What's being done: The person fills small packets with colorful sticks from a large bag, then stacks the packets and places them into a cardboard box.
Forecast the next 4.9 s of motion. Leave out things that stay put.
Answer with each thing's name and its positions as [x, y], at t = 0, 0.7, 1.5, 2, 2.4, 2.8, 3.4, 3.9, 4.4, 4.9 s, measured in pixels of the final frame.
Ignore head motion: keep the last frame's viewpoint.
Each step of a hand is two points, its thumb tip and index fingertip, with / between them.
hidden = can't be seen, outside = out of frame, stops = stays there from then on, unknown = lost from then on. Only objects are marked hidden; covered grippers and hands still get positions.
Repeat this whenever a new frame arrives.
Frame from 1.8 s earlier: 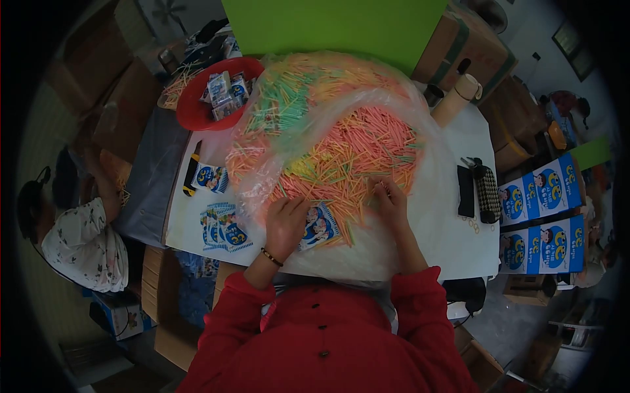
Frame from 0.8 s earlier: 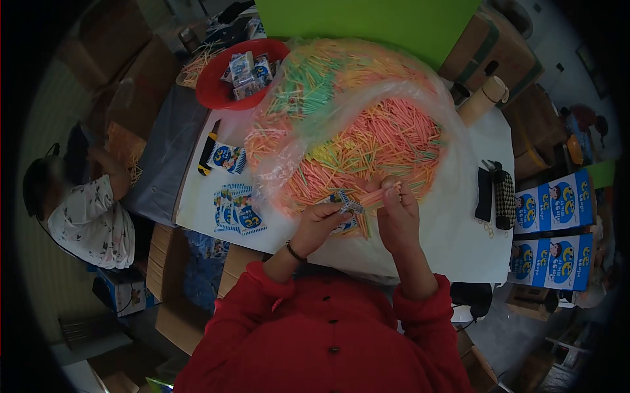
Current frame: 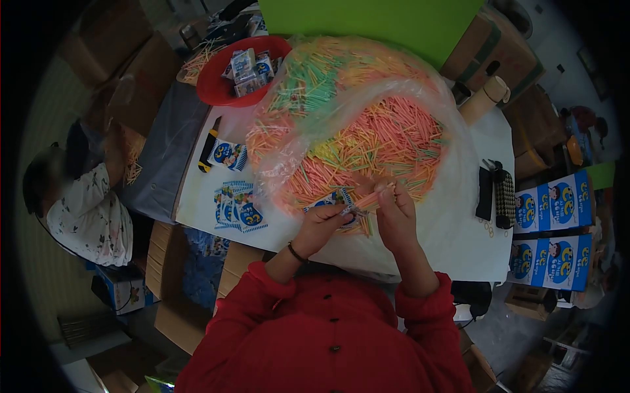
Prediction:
blue and white printed packet: [340, 205] [295, 214] [248, 213] stops
blue and white printed packet: hidden hidden [337, 212] [343, 203] [344, 200] [321, 184] [336, 194] [347, 204] [344, 209] [342, 216]
bunch of colorful sticks: hidden hidden hidden [411, 176] [422, 168] [388, 180] [396, 186] [416, 181] [390, 203] [384, 208]
left hand: [348, 217]/[354, 211] [296, 219]/[296, 204] [332, 212]/[325, 197] [329, 203]/[334, 191] [322, 197]/[327, 178] [322, 186]/[325, 183] [324, 188]/[331, 183] [336, 193]/[346, 188] [335, 209]/[342, 207] [334, 218]/[337, 218]
right hand: [385, 188]/[377, 191] [411, 203]/[414, 170] [413, 176]/[406, 165] [407, 178]/[409, 168] [414, 172]/[414, 162] [386, 195]/[386, 184] [390, 185]/[389, 180] [412, 179]/[406, 177] [393, 199]/[382, 204] [387, 205]/[379, 208]

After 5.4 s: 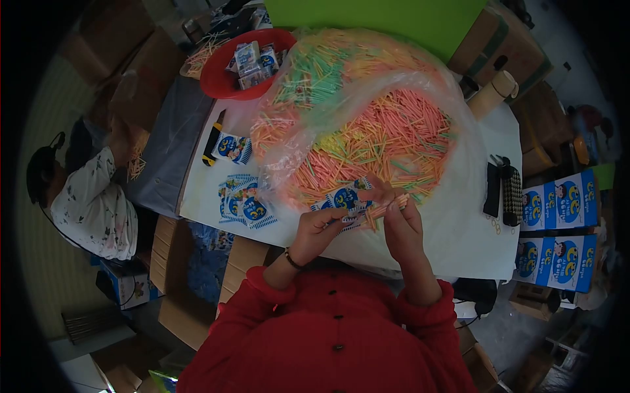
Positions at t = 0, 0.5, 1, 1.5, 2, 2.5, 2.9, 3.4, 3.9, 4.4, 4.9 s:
blue and white printed packet: [349, 218] [351, 214] [340, 218] [343, 220] [245, 200] [251, 188] [245, 195] stops
blue and white printed packet: hidden hidden hidden hidden [347, 201] [347, 201] [347, 201] [351, 191] [350, 183] [341, 172] [344, 172]
bunch of colorful sticks: [387, 207] [384, 207] [385, 217] [360, 218] hidden hidden hidden hidden hidden hidden hidden
bunch of colorful sticks: hidden hidden hidden hidden hidden hidden hidden [422, 177] [424, 175] [404, 171] [433, 175]
left hand: [343, 222]/[347, 213] [344, 218]/[350, 213] [332, 221]/[334, 213] [339, 227]/[345, 214] [254, 209]/[238, 195] [254, 190]/[249, 173] [350, 201]/[345, 183] [348, 191]/[345, 181] [348, 187]/[347, 180] [343, 174]/[347, 167] [338, 169]/[344, 168]
right hand: [395, 202]/[381, 206] [381, 208]/[369, 210] [391, 214]/[383, 216] [347, 226]/[346, 215] [427, 224]/[433, 193] [441, 207]/[443, 192] [408, 198]/[410, 184] [416, 186]/[418, 176] [411, 170]/[411, 163] [400, 173]/[401, 162] [422, 174]/[419, 169]

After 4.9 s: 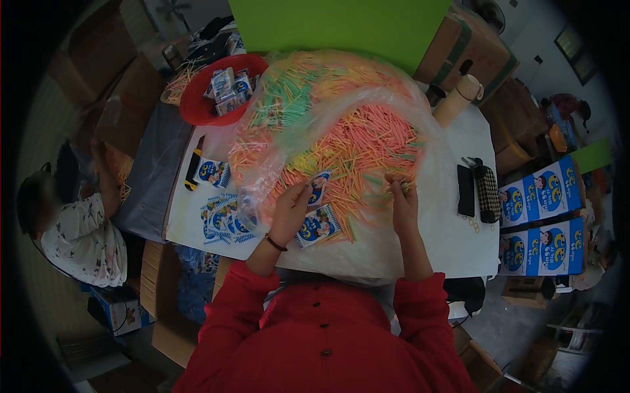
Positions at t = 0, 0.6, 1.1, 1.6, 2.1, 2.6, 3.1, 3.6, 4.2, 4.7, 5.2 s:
blue and white printed packet: [317, 190] [318, 199] [328, 211] [335, 215] [330, 219] [235, 217] [242, 222] stops
blue and white printed packet: hidden hidden hidden hidden hidden [319, 226] [319, 226] [317, 221] [315, 217] [305, 196] [316, 204]
bunch of colorful sticks: [403, 185] [388, 193] [391, 191] [360, 201] hidden hidden hidden hidden hidden hidden hidden
bunch of colorful sticks: hidden hidden hidden hidden hidden hidden hidden [400, 185] [360, 180] [391, 169] [388, 179]
left hand: [310, 188]/[316, 186] [312, 193]/[321, 195] [324, 208]/[331, 208] [330, 223]/[336, 217] [324, 230]/[330, 211] [246, 213]/[227, 198] [317, 229]/[312, 211] [313, 218]/[309, 208] [308, 211]/[308, 201] [299, 194]/[300, 186] [305, 197]/[317, 196]
right hand: [392, 185]/[389, 180] [383, 192]/[379, 188] [381, 190]/[378, 186] [367, 190]/[357, 193] [342, 230]/[342, 187] [420, 192]/[416, 184] [398, 197]/[394, 186] [394, 186]/[392, 185] [349, 179]/[355, 177] [380, 169]/[380, 164] [381, 176]/[377, 171]

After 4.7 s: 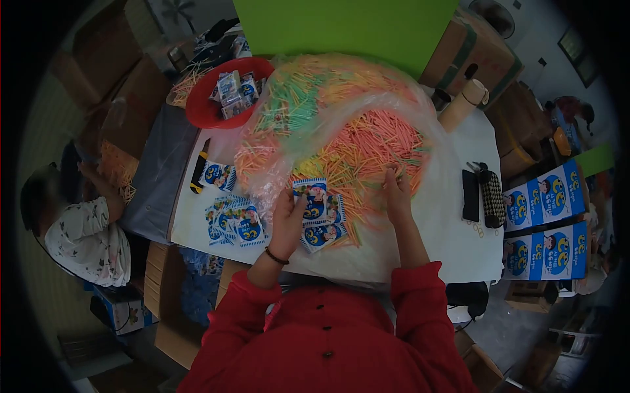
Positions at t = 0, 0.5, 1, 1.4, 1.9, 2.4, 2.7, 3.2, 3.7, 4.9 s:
blue and white printed packet: [311, 200] [322, 208] [323, 206] [319, 201] [326, 225] [328, 229] [317, 227] [323, 232] [328, 229] [243, 220]
bunch of colorful sticks: [397, 174] [393, 185] [386, 192] [395, 192] [381, 202] [367, 187] [376, 179] [386, 194] [343, 220] hidden
left hand: [305, 199]/[306, 191] [311, 202]/[323, 201] [313, 207]/[316, 188] [309, 201]/[316, 201] [322, 221]/[330, 218] [321, 222]/[331, 219] [308, 218]/[319, 217] [322, 231]/[326, 227] [328, 238]/[333, 232] [246, 217]/[226, 204]
right hand: [386, 174]/[385, 169] [387, 181]/[383, 176] [382, 191]/[382, 187] [393, 191]/[391, 189] [379, 199]/[372, 202] [363, 183]/[375, 184] [367, 182]/[370, 178] [386, 190]/[380, 188] [343, 218]/[338, 222] [396, 209]/[395, 200]

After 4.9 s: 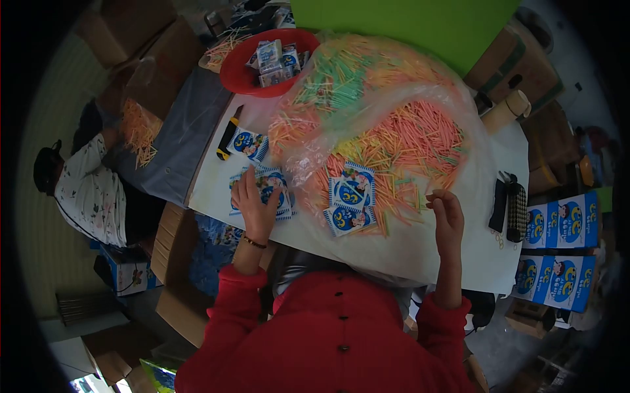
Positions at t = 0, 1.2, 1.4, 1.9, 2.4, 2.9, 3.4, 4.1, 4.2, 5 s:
blue and white printed packet: [356, 184] [360, 184] [357, 188] [366, 173] [359, 170] [364, 206] [361, 217] [369, 214] [365, 211] [359, 220]
blue and white printed packet: [349, 194] [361, 192] [362, 196] [367, 197] stops
bunch of colorful sticks: hidden [408, 191] [405, 193] [416, 190] [436, 181] [422, 199] [427, 195] [377, 213] hidden hidden
left hand: [273, 188]/[254, 168] [360, 194]/[343, 176] [359, 191]/[343, 176] [354, 171]/[355, 159] [358, 171]/[364, 160] [361, 201]/[368, 196] [359, 213]/[365, 210] [361, 221]/[370, 210] [360, 218]/[368, 204] [360, 229]/[364, 214]
right hand: [434, 202]/[434, 193] [405, 192]/[406, 183] [403, 194]/[402, 186] [423, 175]/[418, 177] [435, 176]/[429, 176] [432, 187]/[425, 184] [422, 193]/[416, 190] [389, 213]/[386, 194] [409, 204]/[412, 186] [410, 210]/[416, 205]

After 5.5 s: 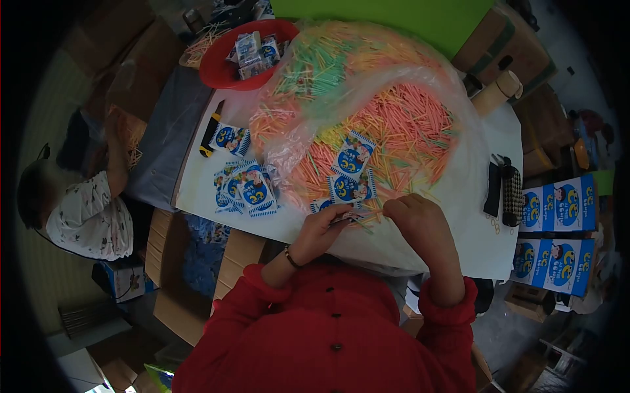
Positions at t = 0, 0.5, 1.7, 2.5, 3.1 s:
blue and white printed packet: [344, 215] [342, 215] [247, 182] stops
blue and white printed packet: [353, 154] [353, 154] [353, 154] [344, 164] [345, 176]
bunch of colorful sticks: hidden hidden hidden [436, 113] [430, 144]
left hand: [347, 224]/[350, 208] [344, 222]/[351, 208] [298, 188]/[289, 171] [340, 167]/[344, 158] [342, 180]/[350, 175]
right hand: [397, 217]/[396, 212] [399, 221]/[398, 216] [444, 196]/[442, 185] [433, 115]/[437, 111] [422, 145]/[424, 142]

